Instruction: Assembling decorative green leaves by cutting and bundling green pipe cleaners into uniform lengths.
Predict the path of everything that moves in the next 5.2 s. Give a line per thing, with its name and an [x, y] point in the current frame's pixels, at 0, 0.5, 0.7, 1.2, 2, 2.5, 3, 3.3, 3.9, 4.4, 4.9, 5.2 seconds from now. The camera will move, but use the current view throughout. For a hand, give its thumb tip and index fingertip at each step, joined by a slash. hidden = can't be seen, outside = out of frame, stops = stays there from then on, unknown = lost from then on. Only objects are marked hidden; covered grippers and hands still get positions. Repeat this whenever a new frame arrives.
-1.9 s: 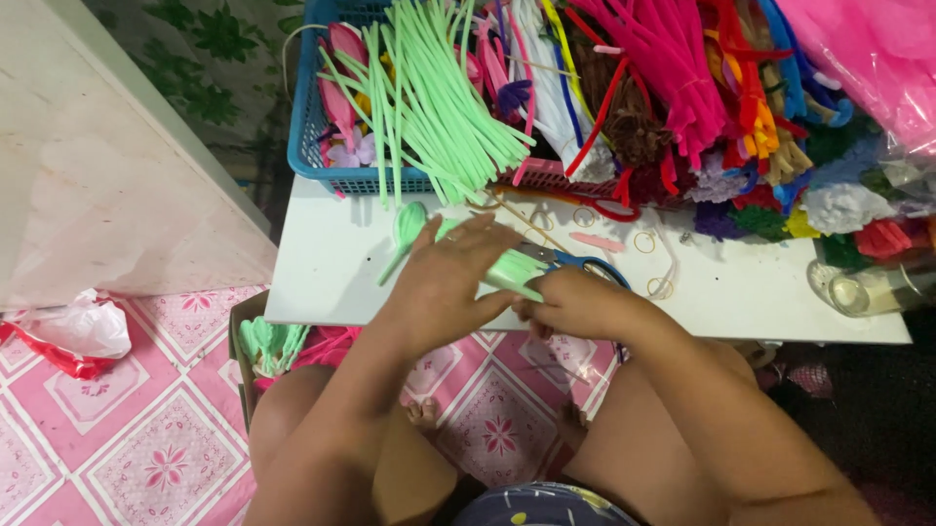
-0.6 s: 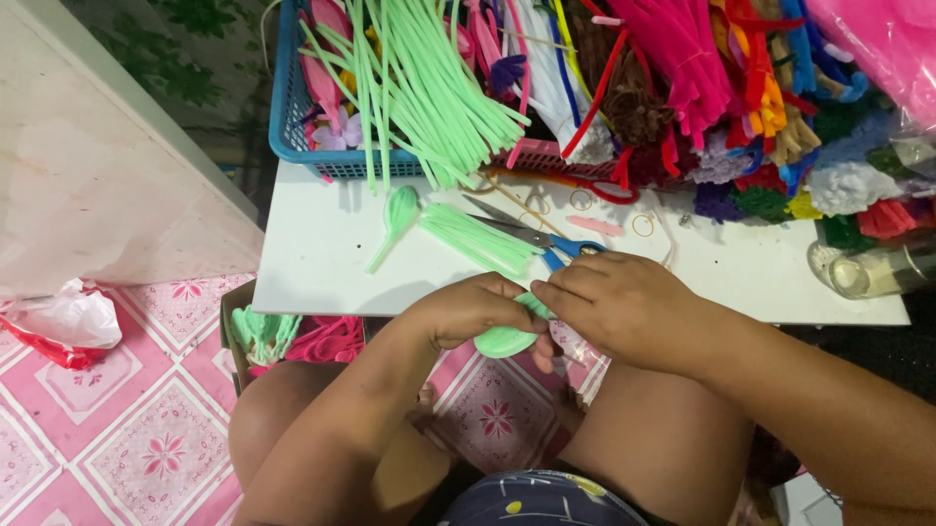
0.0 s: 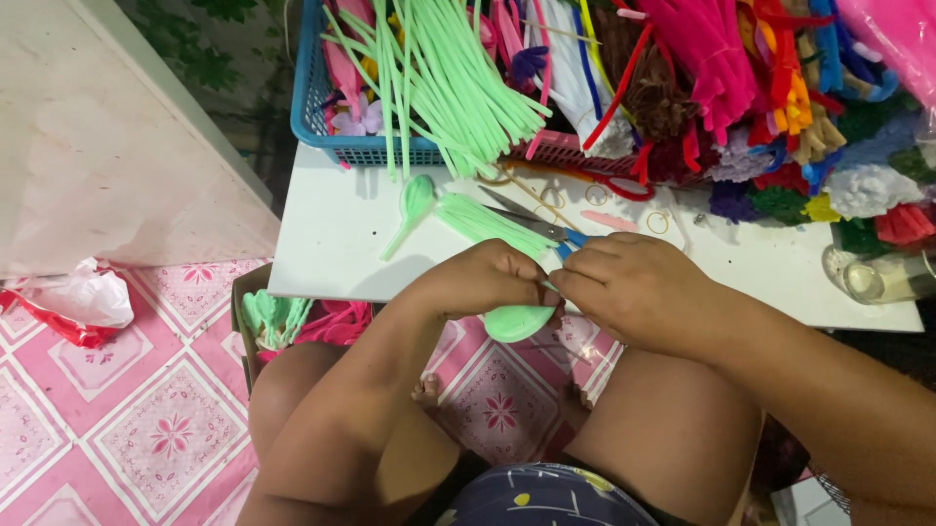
green pipe cleaner leaf: [518, 319] [522, 325] [529, 316] [530, 315] [580, 309] [563, 293] [553, 263] [567, 302] [514, 321] [521, 336] [531, 231] [522, 242]
left hand: [543, 297]/[533, 304] [547, 303]/[540, 309] [560, 290]/[553, 301] [557, 288]/[560, 295] [565, 318]/[544, 330] [550, 307]/[533, 316] [540, 279]/[532, 295] [553, 312]/[536, 322] [534, 294]/[524, 305] [546, 308]/[543, 323] [526, 263]/[515, 192] [539, 263]/[540, 267]
right hand: [570, 291]/[560, 279] [568, 293]/[563, 285] [584, 282]/[583, 271] [593, 257]/[591, 254] [574, 288]/[576, 293] [559, 280]/[575, 270] [567, 273]/[572, 267] [568, 293]/[570, 285] [546, 276]/[566, 264] [572, 308]/[573, 301] [561, 285]/[570, 282] [553, 288]/[564, 288]

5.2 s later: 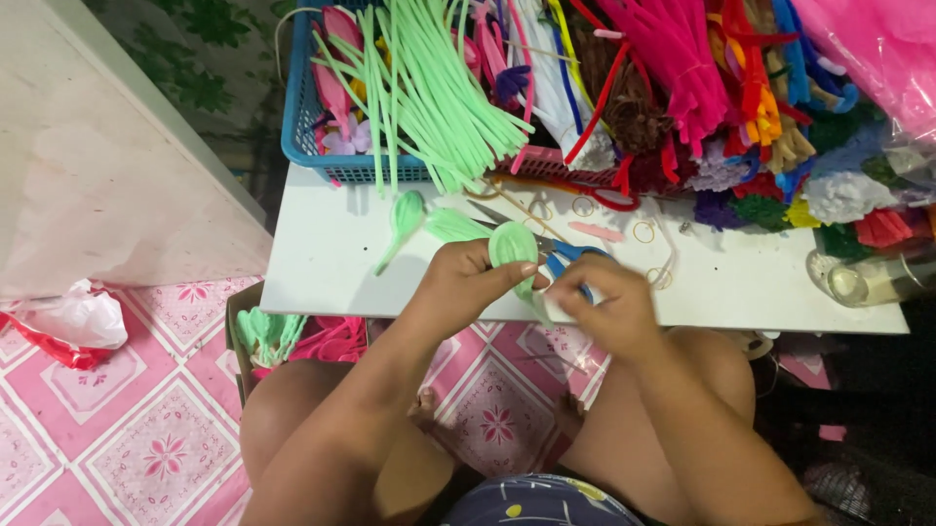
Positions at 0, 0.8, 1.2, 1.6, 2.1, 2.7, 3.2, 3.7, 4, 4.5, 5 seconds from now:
green pipe cleaner leaf: [513, 251] [531, 314] [527, 321] [533, 294] [416, 206] [381, 225] stops
green pipe cleaner for a leaf core: hidden hidden hidden hidden hidden hidden [460, 163] [518, 180] [528, 173] [508, 70] [471, 110]
left hand: [531, 272]/[532, 276] [554, 315]/[546, 332] [555, 320]/[543, 334] [529, 286]/[526, 298] [400, 225]/[398, 224] [336, 203]/[343, 203] [349, 171]/[357, 171] [422, 194]/[431, 179] [406, 208]/[413, 191] [426, 206]/[426, 197] [499, 222]/[493, 222]
right hand: [546, 296]/[557, 296] [565, 292]/[548, 281] [560, 297]/[549, 287] [562, 267]/[550, 253] [525, 248]/[517, 236] [413, 155]/[416, 148] [439, 130]/[449, 129] [614, 194]/[601, 176] [641, 175]/[644, 158] [610, 179]/[612, 164] [514, 233]/[514, 230]

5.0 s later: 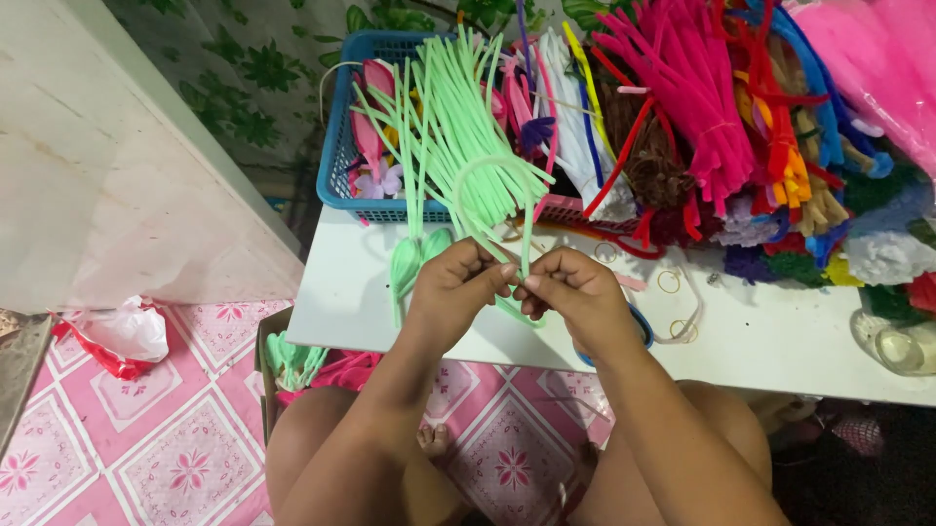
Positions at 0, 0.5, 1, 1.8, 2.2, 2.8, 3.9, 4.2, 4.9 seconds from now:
green pipe cleaner for a leaf core: [490, 162] [442, 162] [445, 166] [458, 263] [434, 249] [454, 257] [469, 274] [481, 278] [499, 281]
left hand: [512, 269]/[506, 268] [501, 268]/[497, 268] [504, 272]/[500, 271] [392, 228]/[413, 227] [422, 237]/[433, 229] [438, 250]/[444, 248] [452, 259]/[458, 256] [471, 267]/[474, 263] [494, 269]/[491, 271]
right hand: [528, 279]/[528, 276] [520, 300]/[516, 287] [521, 290]/[517, 297] [527, 308]/[527, 313] [512, 301]/[512, 296] [525, 294]/[524, 283] [525, 319]/[520, 311] [525, 296]/[521, 284] [514, 295]/[515, 286]

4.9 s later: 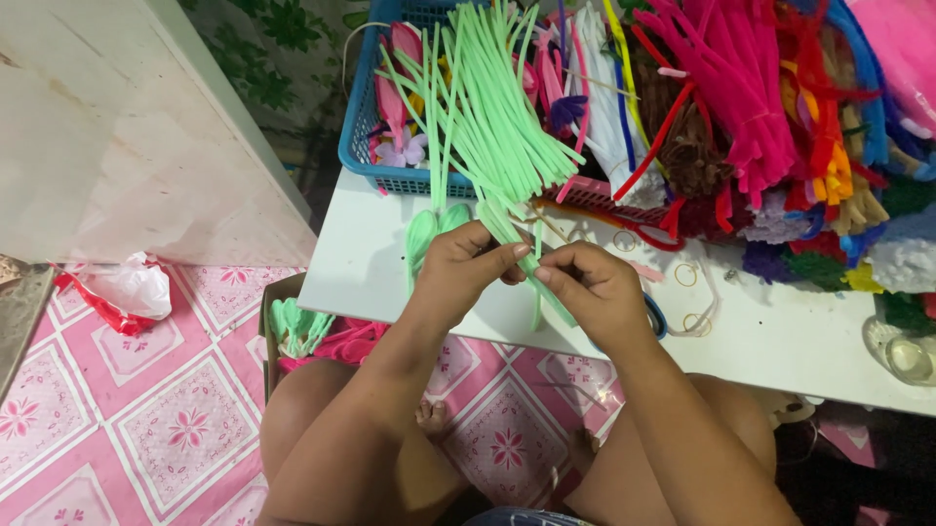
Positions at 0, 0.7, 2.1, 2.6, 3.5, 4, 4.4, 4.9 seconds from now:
green pipe cleaner for a leaf core: [525, 262] [520, 309] [539, 278] [545, 264] [484, 297] [465, 255] [475, 237] [485, 238]
long green pipe cleaner: hidden hidden hidden hidden hidden [492, 145] [634, 319] [581, 334]
left hand: [523, 248]/[517, 250] [516, 290]/[519, 285] [547, 250]/[547, 256] [543, 245]/[543, 244] [511, 295]/[492, 319] [487, 258]/[487, 278] [488, 243]/[504, 247] [504, 245]/[521, 235]
right hand: [539, 277]/[541, 268] [547, 317]/[554, 329] [542, 273]/[546, 294] [540, 285]/[532, 307] [507, 253]/[518, 252] [479, 134]/[469, 133] [600, 240]/[594, 243] [547, 297]/[544, 310]

